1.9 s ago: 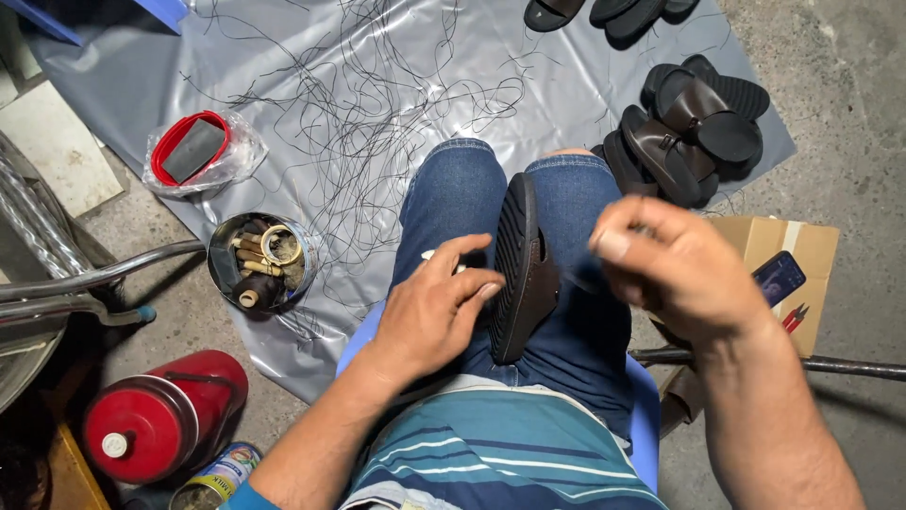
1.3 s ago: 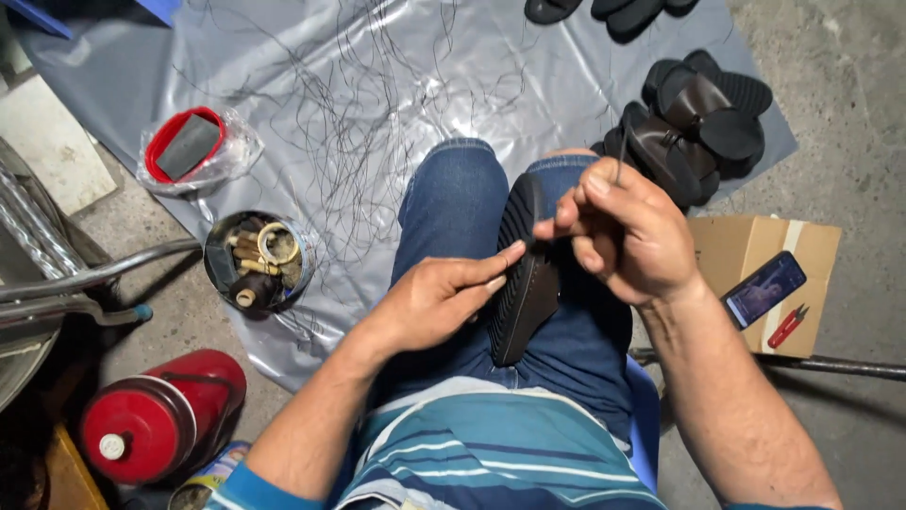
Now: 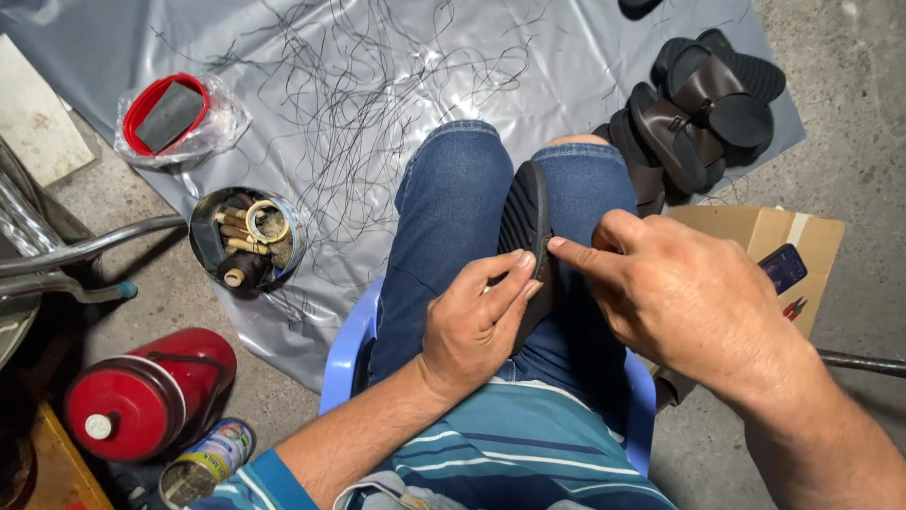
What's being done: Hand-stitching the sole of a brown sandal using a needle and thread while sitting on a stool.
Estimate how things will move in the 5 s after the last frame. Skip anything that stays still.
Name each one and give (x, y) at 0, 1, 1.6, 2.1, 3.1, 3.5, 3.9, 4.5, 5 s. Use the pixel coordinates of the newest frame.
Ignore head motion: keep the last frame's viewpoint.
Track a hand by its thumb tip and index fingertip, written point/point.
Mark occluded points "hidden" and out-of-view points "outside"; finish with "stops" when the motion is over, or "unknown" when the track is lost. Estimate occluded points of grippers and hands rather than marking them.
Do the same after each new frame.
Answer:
brown sandal with black sole: (528, 248) (486, 257) (519, 262) (532, 270) (539, 263) (554, 277) (533, 262) stops
stitching awl needle: (569, 256) (568, 253) (562, 254) (581, 261) (571, 272) (643, 204) (656, 194) (600, 243) (566, 249)
black stitching thread: hidden (504, 266) (533, 258) (554, 253) (555, 280) (584, 238) (509, 253) (566, 255) (552, 256)
left hand: (531, 283)/(532, 259) (483, 299)/(493, 299) (494, 275)/(547, 206) (496, 271)/(562, 223) (534, 300)/(548, 289) (504, 359)/(525, 369) (508, 283)/(531, 236) (421, 231)/(415, 207) (532, 285)/(521, 254)
right hand: (593, 278)/(556, 239) (590, 271)/(571, 248) (582, 275)/(559, 244) (629, 288)/(588, 239) (569, 281)/(570, 275) (600, 220)/(592, 229) (610, 210)/(618, 235) (644, 270)/(597, 229) (615, 257)/(554, 240)

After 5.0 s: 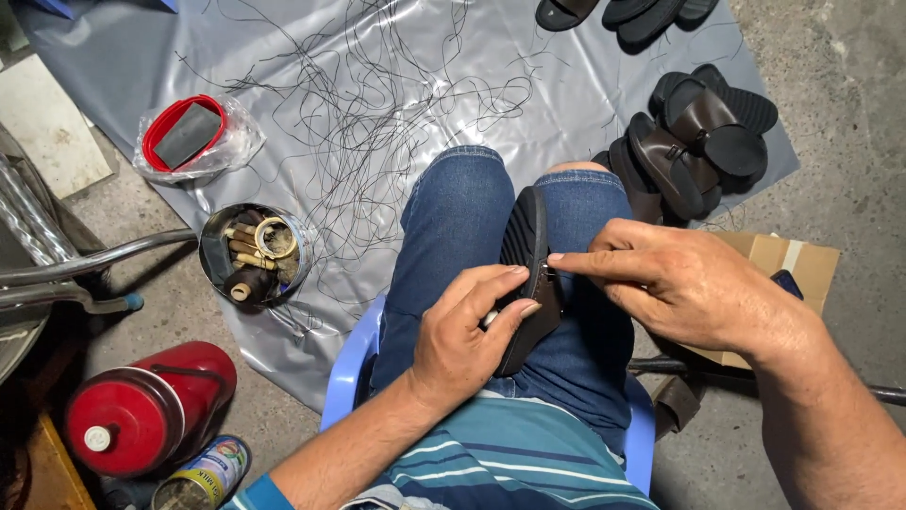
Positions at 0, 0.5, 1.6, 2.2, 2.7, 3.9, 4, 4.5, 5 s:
stitching awl needle: (563, 269) (564, 270) (557, 265) (558, 268) (620, 242) (667, 216) (661, 215) (654, 221) (567, 260)
black stitching thread: (551, 276) hidden (514, 263) (529, 267) (578, 257) (580, 247) (508, 263) (563, 265) (550, 268)
left hand: (531, 304)/(521, 274) (531, 302)/(534, 277) (512, 276)/(518, 252) (507, 280)/(522, 217) (557, 293)/(562, 239) (499, 357)/(528, 326) (519, 334)/(532, 267) (401, 223)/(414, 257) (539, 306)/(527, 269)
right hand: (611, 278)/(552, 260) (597, 291)/(558, 255) (575, 290)/(552, 256) (574, 289)/(549, 255) (689, 291)/(625, 236) (631, 233)/(630, 244) (627, 239)/(634, 251) (675, 246)/(632, 229) (612, 273)/(561, 250)

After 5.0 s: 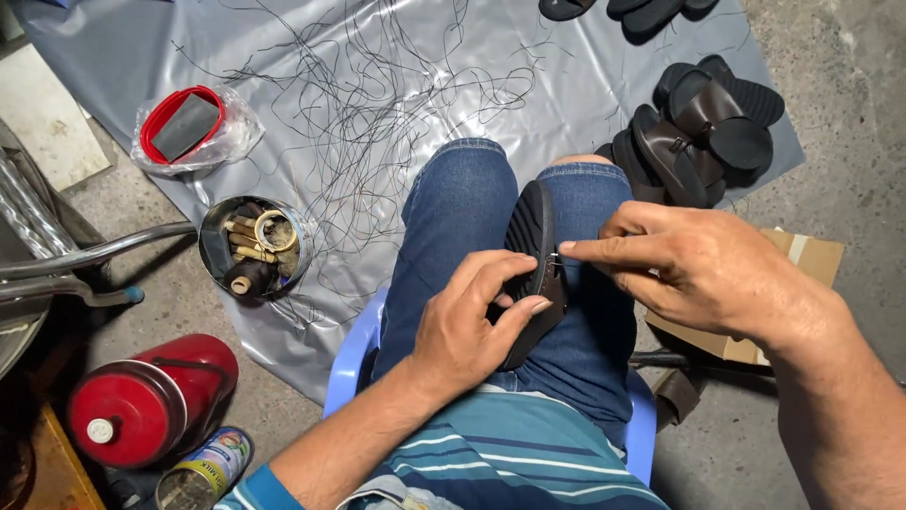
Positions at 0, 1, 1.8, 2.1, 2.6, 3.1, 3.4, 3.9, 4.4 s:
brown sandal with black sole: (534, 273) (524, 244) (532, 269) (537, 275) (545, 286) (540, 281) (530, 282) stops
stitching awl needle: (571, 256) (552, 247) (568, 257) (578, 259) (635, 268) (585, 260) (598, 254) (598, 253) (619, 198)
black stitching thread: (553, 265) (517, 256) (532, 257) (563, 267) (598, 252) (561, 275) (537, 261) (536, 264) (503, 256)
left hand: (542, 303)/(530, 266) (534, 290)/(526, 262) (517, 269)/(514, 227) (505, 281)/(567, 237) (567, 264)/(575, 249) (537, 303)/(542, 268) (500, 290)/(507, 250) (494, 290)/(512, 268) (522, 338)/(530, 259)
right hand: (616, 270)/(564, 247) (569, 250)/(555, 238) (592, 271)/(560, 245) (621, 285)/(577, 243) (631, 281)/(605, 203) (572, 282)/(574, 283) (573, 276)/(575, 274) (575, 274)/(589, 281) (591, 212)/(590, 226)

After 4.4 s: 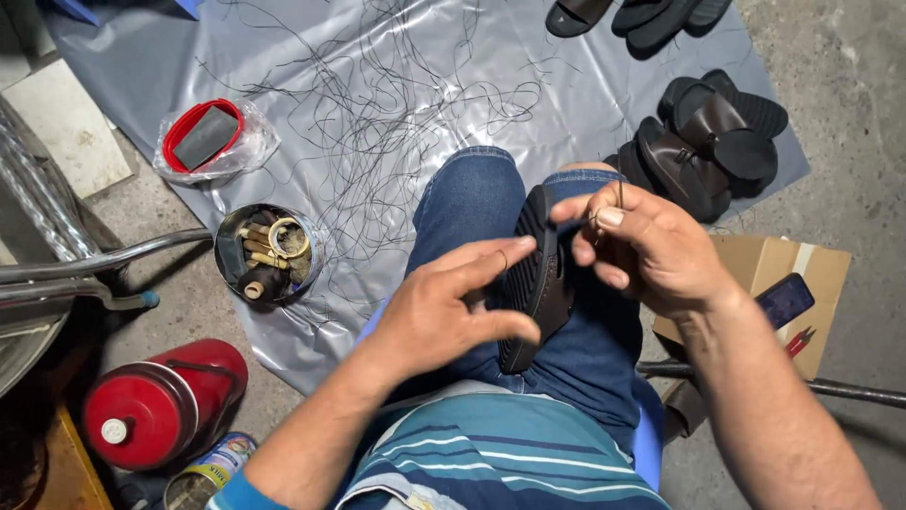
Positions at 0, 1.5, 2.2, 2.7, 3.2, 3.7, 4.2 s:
brown sandal with black sole: (535, 279) (539, 277) (535, 271) (544, 272) (544, 278) stops
stitching awl needle: (620, 203) (579, 263) (568, 259) (573, 265) (588, 270) (641, 283) (592, 258)
black stitching thread: (510, 256) hidden (530, 266) (550, 261) (571, 264) (607, 251) (565, 260)
left hand: (527, 333)/(535, 259) (545, 290)/(556, 237) (523, 280)/(521, 249) (534, 277)/(541, 268) (521, 273)/(563, 239) (578, 283)/(587, 264) (545, 246)/(550, 243)
right hand: (593, 216)/(592, 229) (602, 292)/(573, 255) (576, 271)/(568, 252) (584, 285)/(566, 256) (633, 299)/(593, 250) (660, 308)/(623, 252) (596, 261)/(575, 225)

